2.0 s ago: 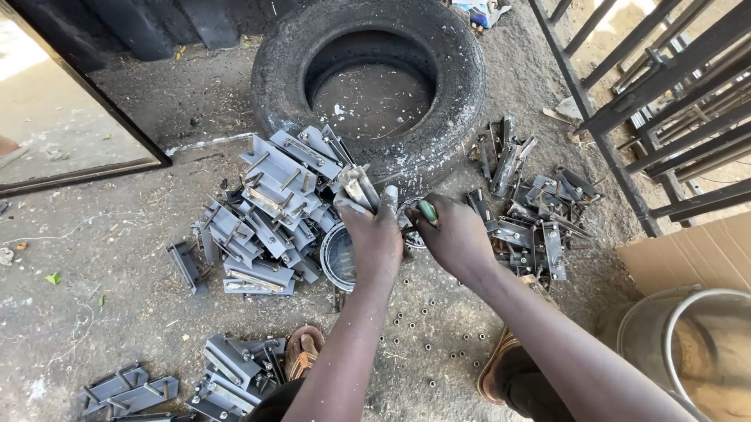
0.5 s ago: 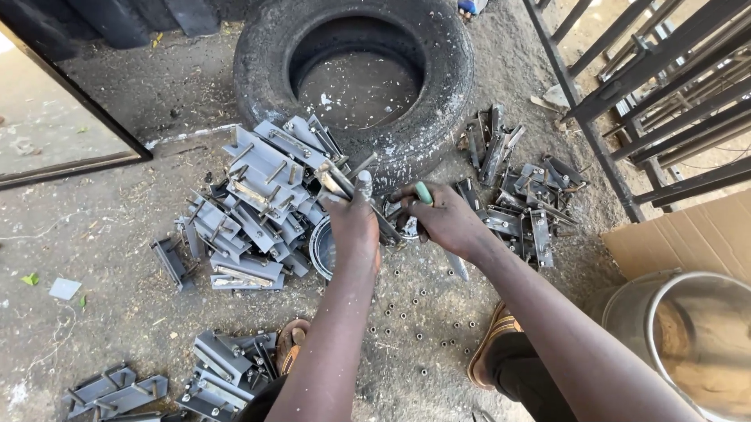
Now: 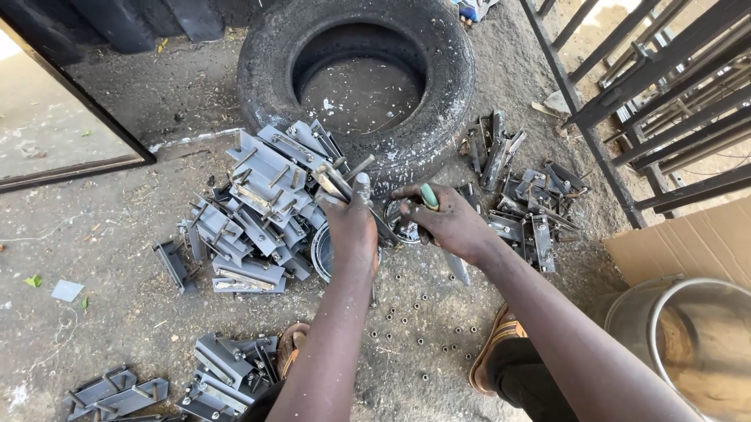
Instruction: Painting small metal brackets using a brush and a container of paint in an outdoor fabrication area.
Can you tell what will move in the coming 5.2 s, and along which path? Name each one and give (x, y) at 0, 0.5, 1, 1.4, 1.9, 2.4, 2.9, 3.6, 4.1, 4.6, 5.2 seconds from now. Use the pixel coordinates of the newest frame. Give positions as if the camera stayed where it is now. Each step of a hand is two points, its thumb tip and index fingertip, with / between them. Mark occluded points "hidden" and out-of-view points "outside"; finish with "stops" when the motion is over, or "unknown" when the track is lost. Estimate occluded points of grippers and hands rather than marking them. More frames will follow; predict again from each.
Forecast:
paintbrush with green-tipped handle: (434, 211) (429, 210) (410, 219) (418, 205) (460, 217) (455, 214) (424, 208) (413, 213) (442, 252) (436, 281) (414, 241)
metal angle bracket with holes: (354, 202) (358, 202) (355, 204) (378, 190) (388, 198) (376, 212) (384, 207) (387, 195) (368, 218) (371, 231) (386, 215)
narrow metal clamp strip with bolts: (349, 188) (352, 187) (362, 200) (389, 178) (425, 164) (407, 182) (407, 181) (403, 183) (437, 261) (442, 297) (431, 276)
left hand: (363, 177)/(326, 189) (372, 177)/(331, 182) (365, 186)/(354, 199) (377, 189)/(376, 191) (383, 186)/(384, 190) (365, 188)/(375, 198) (364, 192)/(376, 187) (376, 198)/(386, 194) (358, 209)/(366, 203) (360, 224)/(367, 221) (383, 215)/(386, 205)
right hand: (412, 210)/(399, 198) (412, 213)/(396, 201) (382, 229)/(398, 220) (405, 211)/(405, 201) (429, 188)/(436, 188) (418, 202)/(421, 206) (404, 225)/(410, 222) (391, 226)/(392, 227) (429, 268)/(433, 261) (435, 289)/(441, 285) (398, 191)/(398, 195)

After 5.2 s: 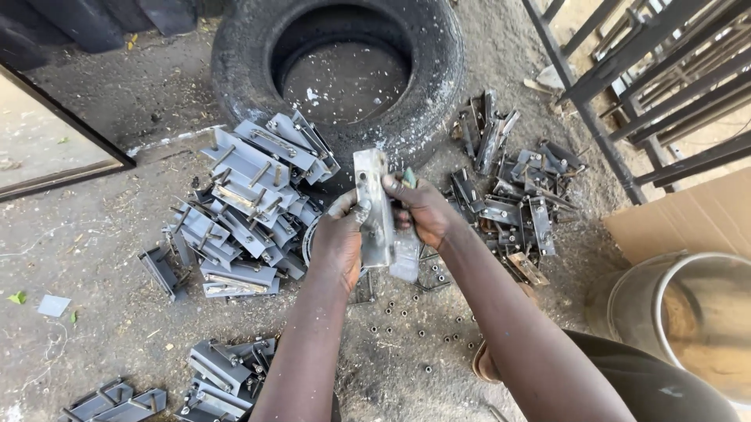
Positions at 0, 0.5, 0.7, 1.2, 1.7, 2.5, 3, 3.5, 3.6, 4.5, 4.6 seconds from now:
paintbrush with green-tipped handle: (406, 234) (418, 203) (390, 240) (347, 238) (349, 230) (370, 230) (458, 151) (458, 156) (462, 156) (503, 110) (504, 120)
metal angle bracket with holes: (374, 209) (348, 146) (311, 139) (275, 147) (273, 143) (303, 157) (339, 166) (386, 164) (398, 167) (394, 163) (394, 157)
left hand: (370, 209)/(373, 199) (325, 186)/(325, 174) (289, 182)/(293, 171) (267, 186)/(273, 177) (257, 193)/(266, 186) (276, 191)/(288, 192) (299, 191)/(309, 194) (364, 198)/(362, 206) (368, 201)/(365, 208) (363, 193)/(363, 195) (365, 188)/(364, 191)
right hand: (386, 182)/(386, 187) (448, 140)/(411, 154) (423, 193)/(400, 233) (341, 246)/(346, 249) (343, 227)/(354, 241) (376, 236)/(386, 234) (475, 151)/(466, 137) (473, 149)/(465, 142) (473, 147)/(464, 144) (505, 118)/(503, 101) (497, 129)/(500, 109)

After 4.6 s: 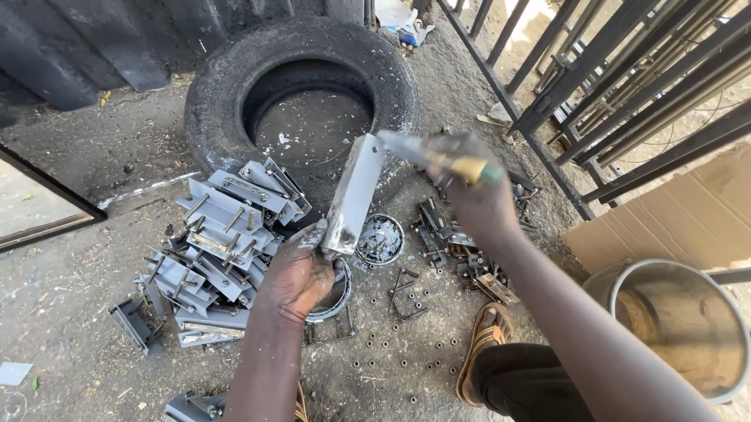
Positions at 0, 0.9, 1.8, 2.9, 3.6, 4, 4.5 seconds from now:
paintbrush with green-tipped handle: (440, 159) (391, 214) (437, 165) (418, 198) (415, 185) (418, 175) (442, 166)
metal angle bracket with holes: (353, 195) (337, 185) (365, 195) (375, 199) (371, 201) (369, 205) (365, 195)
left hand: (329, 224)/(328, 227) (320, 223)/(318, 218) (341, 233)/(347, 231) (352, 247)/(354, 237) (335, 241)/(344, 235) (332, 241)/(339, 235) (321, 230)/(330, 224)
right hand: (435, 167)/(436, 150) (393, 231)/(384, 225) (430, 173)/(427, 150) (418, 207)/(398, 198) (416, 188)/(408, 180) (413, 175)/(408, 166) (441, 168)/(431, 174)

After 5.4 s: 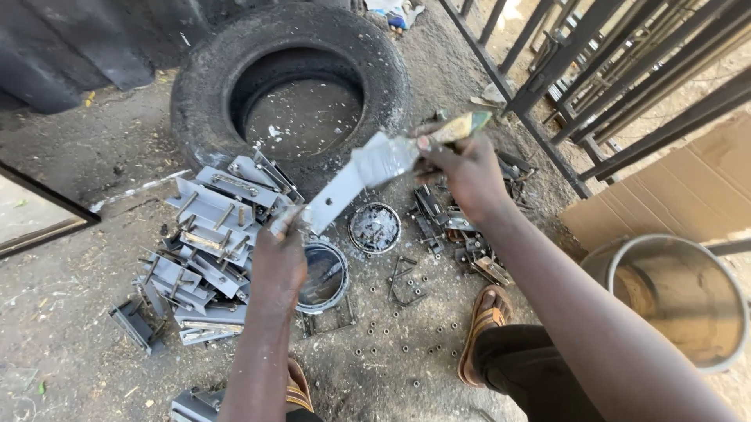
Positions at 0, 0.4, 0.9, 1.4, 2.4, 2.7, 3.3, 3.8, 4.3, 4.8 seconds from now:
paintbrush with green-tipped handle: (422, 144) (422, 134) (400, 146) (379, 191) (398, 166) (467, 102) (421, 157) (416, 169) (361, 233) (352, 246)
metal angle bracket with holes: (344, 188) (321, 186) (316, 182) (294, 174) (307, 154) (346, 172) (356, 194) (368, 220) (352, 246) (369, 230)
left hand: (300, 219)/(306, 207) (277, 225)/(281, 214) (282, 217)/(290, 211) (270, 225)/(278, 224) (283, 218)/(287, 215) (309, 236)/(312, 218) (322, 229)/(326, 218) (321, 252)/(327, 240) (349, 247)/(340, 243) (340, 254)/(353, 259)
right hand: (428, 146)/(419, 136) (414, 142)/(410, 126) (390, 164)/(389, 142) (383, 200)/(370, 187) (412, 169)/(403, 153) (466, 107)/(470, 99) (412, 170)/(412, 151) (409, 192)/(406, 176) (375, 239)/(374, 235) (360, 247)/(363, 243)

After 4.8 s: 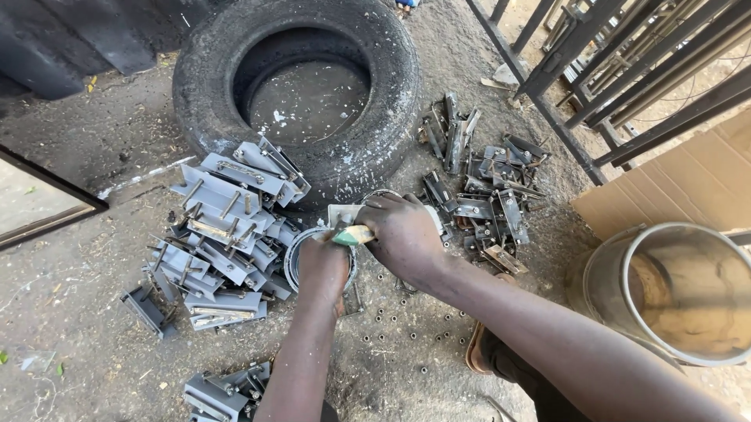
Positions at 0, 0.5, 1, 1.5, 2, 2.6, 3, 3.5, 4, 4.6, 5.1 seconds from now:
paintbrush with green-tipped handle: (358, 234) (451, 151) (425, 138) (418, 125) (355, 206) (317, 250) (332, 248) (325, 273) (433, 140) (416, 146) (410, 144)
metal angle bracket with holes: (375, 218) (352, 192) (360, 182) (339, 169) (248, 178) (193, 189) (222, 187) (252, 184) (312, 179) (358, 183) (343, 179)
left hand: (346, 243)/(359, 248) (318, 225)/(333, 225) (327, 219)/(341, 220) (313, 214)/(330, 212) (221, 236)/(242, 229) (181, 232)/(204, 226) (199, 220)/(223, 211) (224, 230)/(229, 223) (275, 225)/(281, 226) (324, 212)/(338, 215) (310, 215)/(322, 212)
right hand: (366, 235)/(369, 232) (434, 125)/(426, 148) (420, 146)/(423, 147) (410, 137)/(414, 130) (360, 216)/(356, 202) (307, 254)/(319, 256) (326, 251)/(330, 254) (327, 289)/(338, 290) (443, 141)/(435, 134) (422, 143)/(417, 141) (412, 149)/(409, 145)

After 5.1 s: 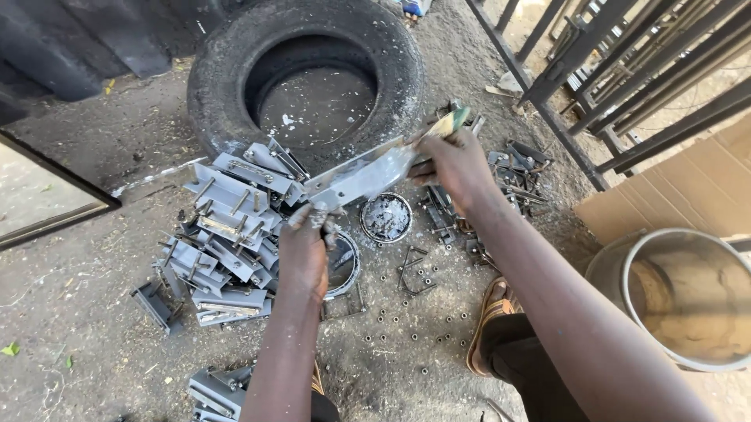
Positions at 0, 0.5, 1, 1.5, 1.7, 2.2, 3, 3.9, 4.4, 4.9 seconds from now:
paintbrush with green-tipped handle: (417, 145) (458, 132) (453, 129) (382, 185) (403, 159) (396, 163) (360, 188) (371, 171) (390, 152) (391, 154)
metal angle bracket with holes: (352, 178) (362, 176) (356, 170) (355, 179) (357, 179) (360, 183) (356, 199) (356, 193) (336, 179) (330, 170)
left hand: (319, 212)/(331, 209) (328, 207)/(339, 205) (324, 205)/(337, 204) (329, 213)/(342, 213) (326, 212)/(340, 212) (331, 215)/(346, 215) (318, 220)/(339, 225) (314, 220)/(334, 226) (296, 222)/(322, 223) (301, 214)/(321, 214)
right hand: (419, 150)/(416, 146) (459, 129)/(456, 129) (463, 127)/(457, 123) (384, 194)/(375, 183) (405, 159)/(402, 146) (400, 159)/(390, 150) (378, 193)/(368, 183) (372, 189)/(364, 177) (395, 177)/(394, 156) (383, 169)/(388, 151)

